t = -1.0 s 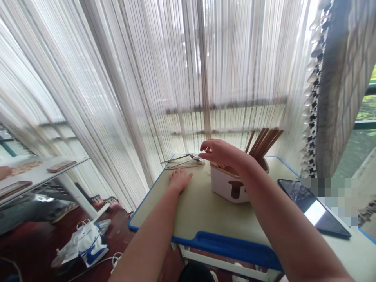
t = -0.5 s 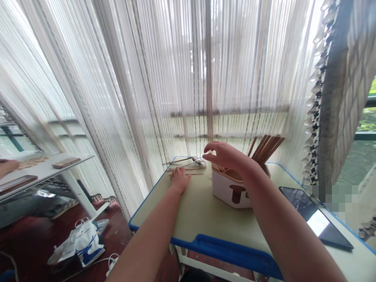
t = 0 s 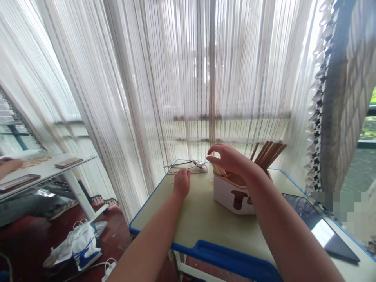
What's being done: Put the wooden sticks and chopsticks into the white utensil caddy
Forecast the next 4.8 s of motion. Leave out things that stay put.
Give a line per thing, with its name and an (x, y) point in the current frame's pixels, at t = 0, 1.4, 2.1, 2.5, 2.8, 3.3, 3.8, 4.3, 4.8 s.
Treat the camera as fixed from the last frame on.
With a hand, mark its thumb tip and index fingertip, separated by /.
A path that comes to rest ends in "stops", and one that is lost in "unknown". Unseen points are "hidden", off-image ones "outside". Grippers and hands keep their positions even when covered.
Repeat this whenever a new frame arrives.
light wooden chopstick: (188, 173) (200, 162) (233, 153) (223, 167) (224, 167) (223, 165) hidden hidden hidden
left hand: (189, 172)/(190, 173) (194, 176)/(193, 179) (196, 181)/(193, 185) (196, 181)/(194, 186) (196, 181)/(193, 186) (196, 181)/(193, 185) (192, 181)/(191, 174) (197, 181)/(189, 174) (197, 177)/(189, 172)
right hand: (208, 157)/(208, 155) (207, 150)/(207, 149) (241, 130)/(236, 128) (218, 155)/(214, 156) (220, 157)/(217, 158) (221, 153)/(217, 152) (223, 152)/(216, 150) (221, 153)/(216, 148) (216, 156)/(212, 152)

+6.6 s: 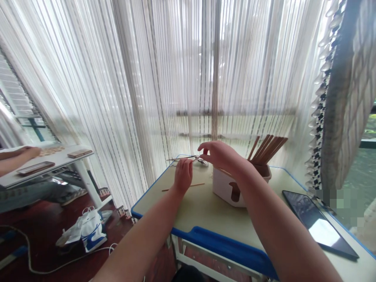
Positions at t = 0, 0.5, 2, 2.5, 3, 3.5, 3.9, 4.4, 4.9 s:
light wooden chopstick: (187, 159) (202, 152) (232, 137) (221, 153) hidden hidden hidden hidden hidden
light wooden chopstick: (186, 187) (186, 187) (186, 187) (186, 187) (186, 187) (186, 187) (186, 187) (186, 194) (196, 184)
left hand: (191, 164)/(192, 161) (195, 166)/(195, 167) (202, 177)/(197, 180) (202, 177)/(197, 180) (202, 178)/(198, 181) (196, 172)/(194, 176) (187, 161)/(188, 168) (191, 165)/(188, 168) (183, 187)/(184, 187)
right hand: (202, 155)/(198, 151) (211, 136)/(211, 138) (247, 112)/(242, 109) (217, 137)/(215, 138) (220, 141)/(214, 141) (203, 146)/(203, 142) (200, 198)/(196, 187) (202, 193)/(202, 193) (208, 186)/(207, 184)

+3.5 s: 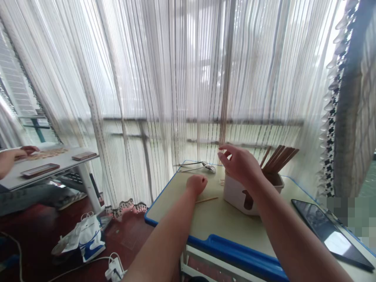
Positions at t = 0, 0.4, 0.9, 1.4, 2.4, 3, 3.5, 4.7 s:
light wooden chopstick: (201, 201) (201, 201) (198, 202) (208, 192) (212, 192) (212, 190) (211, 191) (233, 167)
left hand: (207, 179)/(204, 183) (199, 168)/(198, 174) (203, 172)/(199, 175) (195, 194)/(196, 194) (199, 195)/(198, 195) (197, 192)/(197, 192) (203, 193)/(203, 186) (202, 194)/(200, 192)
right hand: (223, 155)/(220, 151) (215, 206)/(209, 194) (215, 201)/(214, 201) (224, 194)/(221, 192) (235, 194)/(233, 186) (235, 192)/(235, 189) (229, 199)/(224, 197) (236, 168)/(235, 171)

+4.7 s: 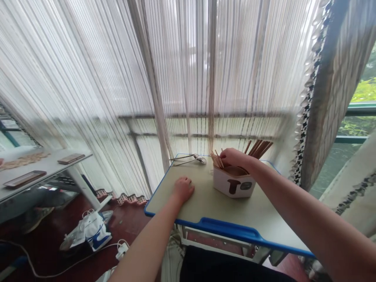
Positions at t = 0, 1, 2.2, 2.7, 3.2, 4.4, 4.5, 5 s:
white utensil caddy: (234, 180) (234, 180) (244, 179) stops
left hand: (194, 185)/(192, 183) (193, 184)/(190, 184) (221, 169)/(224, 170) (214, 171)/(214, 167) (209, 176)/(206, 173) (207, 177)/(200, 174) (205, 177)/(199, 174) (199, 176)/(198, 176)

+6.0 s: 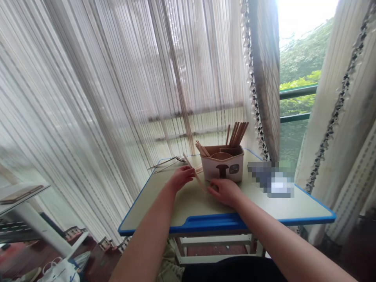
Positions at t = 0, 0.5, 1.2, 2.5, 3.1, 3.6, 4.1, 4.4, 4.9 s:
flat pale wooden stick: (194, 172) (196, 173) (207, 167) (198, 171) (212, 163) (233, 138) (225, 144) (218, 148) (215, 148)
left hand: (195, 170)/(193, 170) (202, 180)/(203, 175) (199, 173)/(202, 172) (195, 163)/(194, 165) (198, 167)/(194, 167) (199, 168)/(192, 157) (198, 171)/(199, 165) stops
right hand: (209, 188)/(213, 189) (216, 182)/(215, 184) (212, 189)/(212, 190) (209, 199)/(205, 196) (234, 171)/(232, 170) (261, 128)/(258, 127) (234, 125)/(229, 126) (218, 136)/(214, 131) (214, 142)/(214, 144)

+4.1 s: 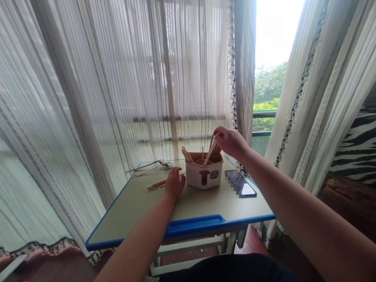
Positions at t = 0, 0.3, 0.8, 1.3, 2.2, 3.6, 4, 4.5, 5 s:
flat pale wooden stick: (210, 152) (202, 155) (200, 154) (193, 157) stops
flat pale wooden stick: hidden hidden hidden hidden hidden (197, 181) (199, 179) (203, 176) (204, 163)
left hand: (182, 175)/(183, 170) (181, 175)/(182, 171) (181, 176)/(183, 173) (181, 176)/(183, 174) (177, 179)/(174, 176) (190, 186)/(190, 186) (191, 184)/(190, 183) (190, 182)/(191, 183) (190, 181)/(192, 178)
right hand: (218, 136)/(214, 136) (204, 144)/(200, 140) (199, 149)/(198, 151) (194, 150)/(190, 151) (201, 159)/(200, 153) (203, 182)/(202, 181) (208, 177)/(205, 176) (214, 172)/(212, 169) (203, 162)/(202, 164)

